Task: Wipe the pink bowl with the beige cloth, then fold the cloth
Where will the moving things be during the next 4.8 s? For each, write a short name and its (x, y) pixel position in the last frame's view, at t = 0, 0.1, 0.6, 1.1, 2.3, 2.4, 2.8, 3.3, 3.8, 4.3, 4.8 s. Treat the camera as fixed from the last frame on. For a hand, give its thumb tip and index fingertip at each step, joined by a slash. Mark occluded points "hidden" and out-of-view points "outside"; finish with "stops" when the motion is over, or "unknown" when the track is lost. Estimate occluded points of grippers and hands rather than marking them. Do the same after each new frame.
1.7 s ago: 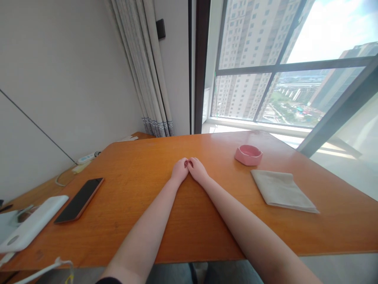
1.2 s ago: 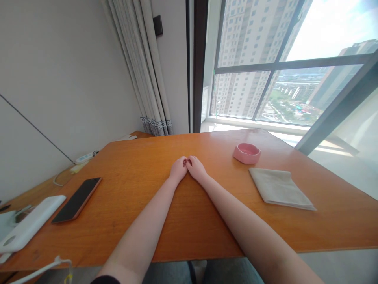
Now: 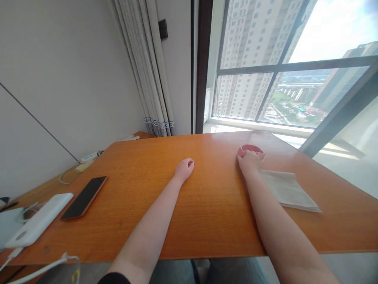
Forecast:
pink bowl: (251, 152) (251, 153) (205, 154) (193, 157) (132, 162) stops
beige cloth: (285, 190) (285, 190) (285, 190) (285, 190) (285, 190) (285, 190) (284, 189) (232, 181) (186, 174) (119, 191) (119, 191)
left hand: (193, 164)/(195, 165) (193, 164)/(195, 166) (204, 172)/(203, 153) (196, 168)/(192, 163) (142, 167)/(135, 165) (143, 165)/(137, 163) (174, 169)/(175, 167) (180, 174)/(178, 163) (187, 183)/(191, 174) (129, 189)/(125, 192) (177, 169)/(178, 168)
right hand: (239, 155)/(244, 155) (239, 154)/(243, 155) (202, 161)/(205, 163) (204, 160)/(204, 154) (214, 157)/(212, 156) (223, 156)/(223, 154) (253, 177)/(256, 179) unknown

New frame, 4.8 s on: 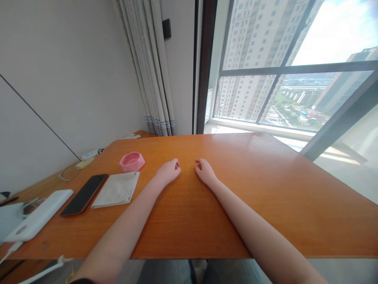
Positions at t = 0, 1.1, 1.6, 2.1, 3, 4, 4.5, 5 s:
pink bowl: (132, 162) (132, 162) (132, 162) (132, 162) (134, 161) (190, 159) (195, 162) (195, 162)
left hand: (177, 169)/(178, 168) (200, 170)/(200, 167) (199, 170)/(200, 167) (199, 170)/(200, 167) (140, 161)/(132, 154) (197, 168)/(191, 169) (201, 169)/(198, 169) (112, 179)/(115, 175)
right hand: (197, 166)/(194, 162) (195, 162)/(192, 164) (194, 163)/(192, 164) (194, 163)/(192, 165) (195, 165)/(192, 167) (202, 157)/(199, 155) (202, 161)/(201, 156) (201, 160)/(201, 155)

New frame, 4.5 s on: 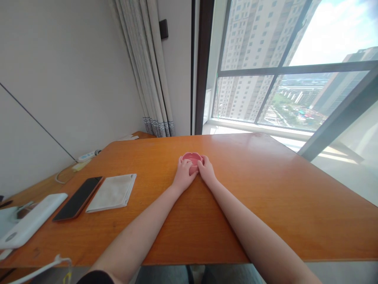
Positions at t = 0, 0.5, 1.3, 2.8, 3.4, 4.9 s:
pink bowl: (192, 163) (192, 163) (190, 163) (183, 160) (182, 157) (180, 158)
beige cloth: (113, 192) (116, 190) (157, 175) (191, 162) (192, 160) (189, 164)
left hand: (199, 170)/(195, 170) (107, 181)/(111, 177) (152, 171)/(155, 168) (183, 161)/(182, 159) (183, 162)/(178, 160) (179, 159)/(171, 152)
right hand: (199, 162)/(198, 157) (198, 161)/(198, 156) (188, 164)/(191, 149) (187, 170)/(184, 170) (185, 169)/(182, 168) (186, 171)/(184, 172)

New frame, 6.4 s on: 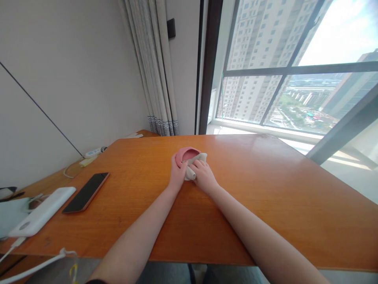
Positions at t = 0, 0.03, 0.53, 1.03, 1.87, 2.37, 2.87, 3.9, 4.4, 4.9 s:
pink bowl: (188, 158) (187, 157) (189, 158) (189, 158) (185, 159) (184, 161) (184, 162) (189, 166) (191, 167) (192, 164)
beige cloth: (194, 164) (193, 164) (196, 165) (195, 164) (190, 166) (192, 166) (198, 162) (191, 162) (198, 160) (200, 158)
left hand: (185, 161)/(179, 153) (184, 161)/(179, 153) (189, 163)/(184, 159) (189, 163)/(183, 158) (184, 163)/(184, 156) unknown
right hand: (191, 172)/(188, 170) (191, 172)/(188, 171) (192, 171)/(190, 169) (192, 173)/(189, 169) (188, 175)/(186, 170) (189, 174)/(188, 173) (196, 167)/(192, 160) (190, 172)/(185, 160) (199, 165)/(195, 154) (198, 164)/(196, 153)

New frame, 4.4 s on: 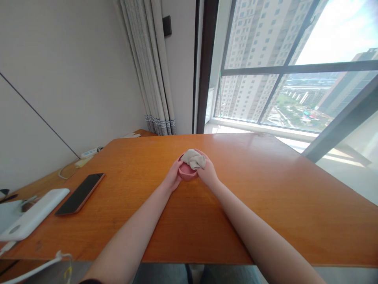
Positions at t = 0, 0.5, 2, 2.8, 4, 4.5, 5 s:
pink bowl: (188, 167) (188, 164) (185, 160) (181, 163) stops
beige cloth: (194, 159) (197, 158) (191, 164) (187, 167) (186, 163) (186, 164) (188, 167)
left hand: (184, 159)/(187, 154) (181, 156)/(188, 151) (175, 156)/(186, 155) stops
right hand: (195, 165)/(191, 154) (195, 164)/(192, 153) (187, 170)/(187, 172) (186, 173)/(184, 174) (183, 170)/(183, 169) (184, 169)/(182, 170) (185, 172)/(184, 173)

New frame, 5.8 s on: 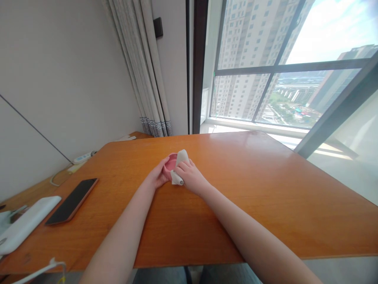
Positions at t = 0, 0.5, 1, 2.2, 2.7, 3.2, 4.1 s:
pink bowl: (172, 166) (176, 163) (178, 161) (179, 171) (186, 166) (183, 161) (188, 169)
beige cloth: (180, 167) (184, 164) (185, 163) (191, 159) (198, 157) (198, 162) (199, 159)
left hand: (171, 158)/(177, 157) (171, 156)/(180, 154) (171, 156)/(178, 156) (174, 164)/(179, 160) (180, 161)/(179, 162) (178, 160)/(176, 159) (184, 162)/(184, 162)
right hand: (179, 174)/(176, 174) (182, 173)/(179, 174) (180, 173)/(178, 173) (188, 158)/(180, 152) (194, 153)/(188, 148) (192, 160)/(194, 151) (195, 155)/(190, 152)

